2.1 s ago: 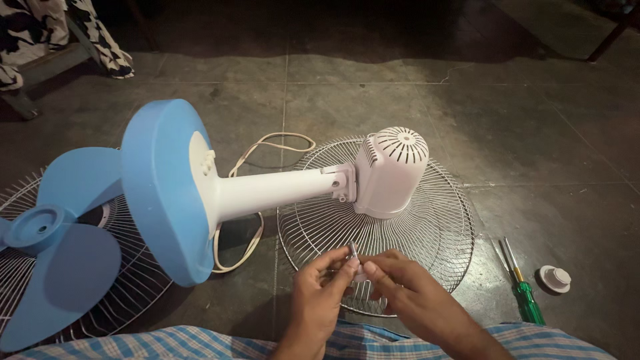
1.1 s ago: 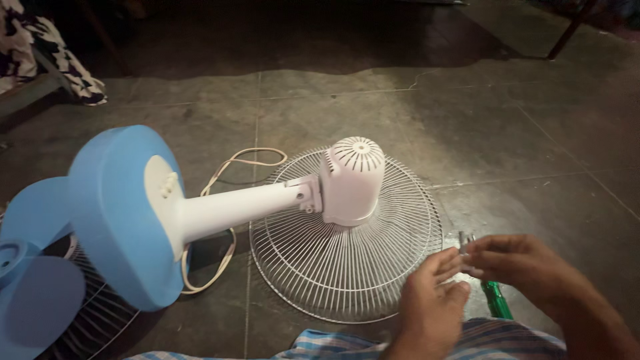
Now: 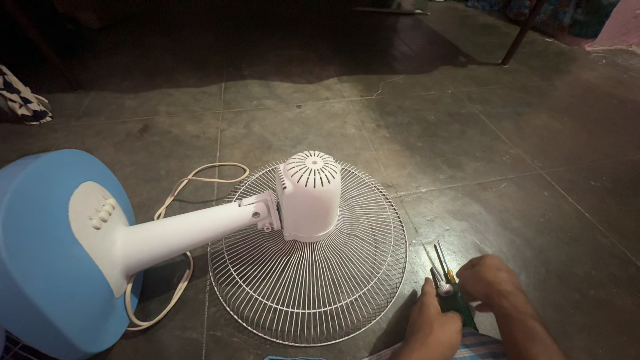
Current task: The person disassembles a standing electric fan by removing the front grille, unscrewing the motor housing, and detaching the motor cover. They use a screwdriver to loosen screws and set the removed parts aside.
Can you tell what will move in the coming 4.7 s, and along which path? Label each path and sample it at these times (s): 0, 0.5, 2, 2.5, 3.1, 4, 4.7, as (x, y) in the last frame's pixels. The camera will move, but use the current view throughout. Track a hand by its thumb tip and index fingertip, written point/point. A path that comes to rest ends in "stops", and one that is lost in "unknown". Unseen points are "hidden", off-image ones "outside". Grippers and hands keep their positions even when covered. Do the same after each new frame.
green-handled screwdriver: (454, 283) (453, 282) (276, 254) (278, 249) (278, 245) (277, 244) (273, 238)
left hand: (454, 314)/(423, 280) (456, 313)/(425, 281) (257, 208)/(258, 192) (266, 214)/(258, 199) (262, 216)/(257, 204) (262, 200)/(258, 201) (261, 198)/(257, 197)
right hand: (463, 280)/(459, 278) (446, 295)/(465, 292) (285, 263)/(295, 256) (285, 261)/(293, 246) (294, 252)/(299, 249) (284, 260)/(294, 241) (287, 262)/(291, 235)

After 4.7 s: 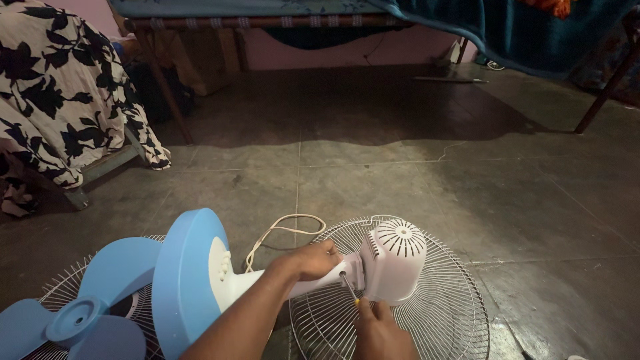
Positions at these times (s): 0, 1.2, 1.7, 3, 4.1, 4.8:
blue fan base with white stand: (215, 287) (218, 298) (217, 297) (220, 299) (215, 306) (220, 305)
left hand: (341, 259)/(334, 256) (342, 260)/(336, 260) (340, 260)/(334, 260) (342, 263)/(334, 264) (339, 264)/(333, 264) (340, 263)/(331, 271)
right hand: (360, 327)/(363, 298) (347, 301)/(351, 297) (354, 300)/(357, 300) (351, 292)/(351, 304) (351, 302)/(350, 309) (353, 311)/(359, 316)

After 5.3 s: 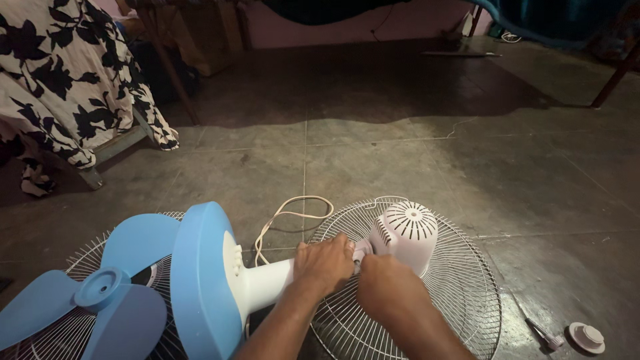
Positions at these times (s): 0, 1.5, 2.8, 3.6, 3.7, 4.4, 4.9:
green-handled screwdriver: hidden (396, 311) (575, 337) (595, 331) stops
blue fan base with white stand: (232, 284) (233, 280) (225, 264) (205, 257) (199, 260) (199, 270) (203, 275)
white fan motor housing with rear grille: (406, 246) (406, 246) (406, 246) (399, 252) (398, 253) (396, 252) (392, 253)
left hand: (350, 243)/(343, 250) (351, 242)/(342, 248) (327, 266)/(339, 240) (310, 276)/(314, 243) (309, 275)/(309, 242) (315, 286)/(317, 259) (323, 290)/(318, 262)
right hand: (372, 279)/(372, 282) (400, 313)/(412, 318) (582, 324)/(595, 326) (434, 339)/(455, 271) (433, 338)/(454, 271) stops

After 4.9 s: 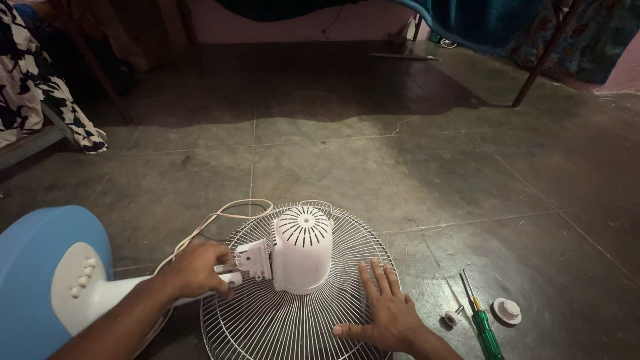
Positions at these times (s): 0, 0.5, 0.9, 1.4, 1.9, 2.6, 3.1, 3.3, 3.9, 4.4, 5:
blue fan base with white stand: (75, 298) (80, 295) (77, 301) (70, 301) (55, 304) (64, 306) (72, 303) stops
white fan motor housing with rear grille: (302, 254) (303, 252) (303, 256) (313, 248) (318, 247) (308, 253) (308, 253) (306, 253) (309, 256) stops
left hand: (229, 299)/(228, 270) (262, 268)/(251, 236) (249, 291)/(234, 240) (156, 311)/(171, 277) (133, 310)/(156, 273) (228, 314)/(207, 266) (243, 350)/(233, 314) (242, 341)/(227, 304) outside/(226, 299) (271, 329)/(236, 303) (329, 286)/(274, 211)
right hand: (338, 334)/(366, 267) (338, 330)/(367, 266) (336, 333)/(367, 268) (248, 296)/(244, 257) (265, 268)/(256, 240) (359, 252)/(383, 218) (354, 271)/(369, 240) (348, 280)/(363, 247) (347, 294)/(368, 262) (345, 288)/(371, 251) (306, 217)/(305, 198)

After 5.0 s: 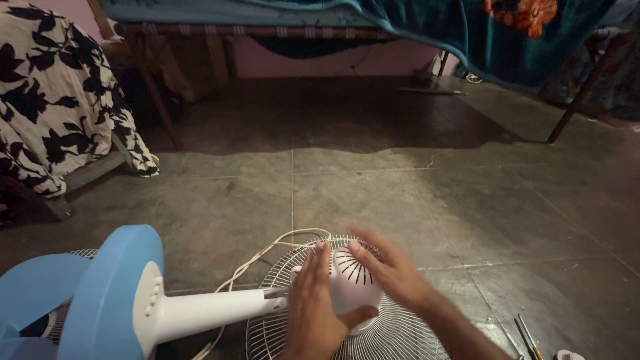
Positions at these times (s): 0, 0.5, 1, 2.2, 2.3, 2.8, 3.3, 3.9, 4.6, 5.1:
white fan motor housing with rear grille: (354, 287) (353, 289) (345, 284) (329, 267) stops
small white oscillation pin knob: hidden (385, 265) (385, 265) (385, 265) (385, 265) (370, 280) (355, 295) (354, 289) (353, 283) (360, 286)
left hand: (376, 316)/(323, 238) (368, 317)/(325, 241) (353, 312)/(318, 237) (354, 301)/(298, 238) (354, 302)/(298, 239) (352, 304)/(297, 245) (344, 303)/(305, 253) (355, 302)/(308, 254) (349, 305)/(299, 255) (353, 298)/(315, 253)
right hand: (355, 246)/(351, 227) (379, 284)/(383, 261) (381, 356)/(410, 291) (366, 305)/(375, 277) (368, 296)/(372, 267) (350, 281)/(356, 282) (353, 278)/(345, 298) (350, 279)/(353, 299) (345, 285)/(344, 298) (347, 279)/(346, 296)

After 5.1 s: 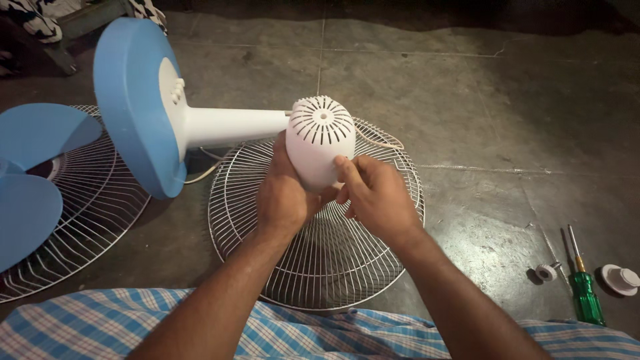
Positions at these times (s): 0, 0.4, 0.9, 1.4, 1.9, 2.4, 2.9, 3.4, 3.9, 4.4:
white fan motor housing with rear grille: (320, 147) (329, 149) (326, 146) (327, 148) (327, 149) (329, 146) (323, 133) (327, 135) (326, 145) (326, 145)
small white oscillation pin knob: (350, 167) (356, 168) (351, 166) (352, 167) (352, 168) (371, 185) (391, 203) (419, 196) (424, 191) (447, 184)
left hand: (343, 182)/(307, 127) (345, 183)/(303, 127) (346, 171)/(309, 127) (353, 181)/(304, 127) (347, 187)/(306, 130) (354, 193)/(290, 131) (356, 168)/(284, 122) (361, 170)/(286, 121) (364, 184)/(290, 161) (428, 178)/(440, 191)
right hand: (338, 159)/(338, 180) (371, 161)/(349, 184) (344, 174)/(340, 187) (339, 174)/(360, 170) (357, 159)/(348, 179) (354, 162)/(343, 186) (399, 218)/(392, 242) (423, 209)/(413, 242) (426, 202)/(412, 230) (436, 199)/(418, 217)

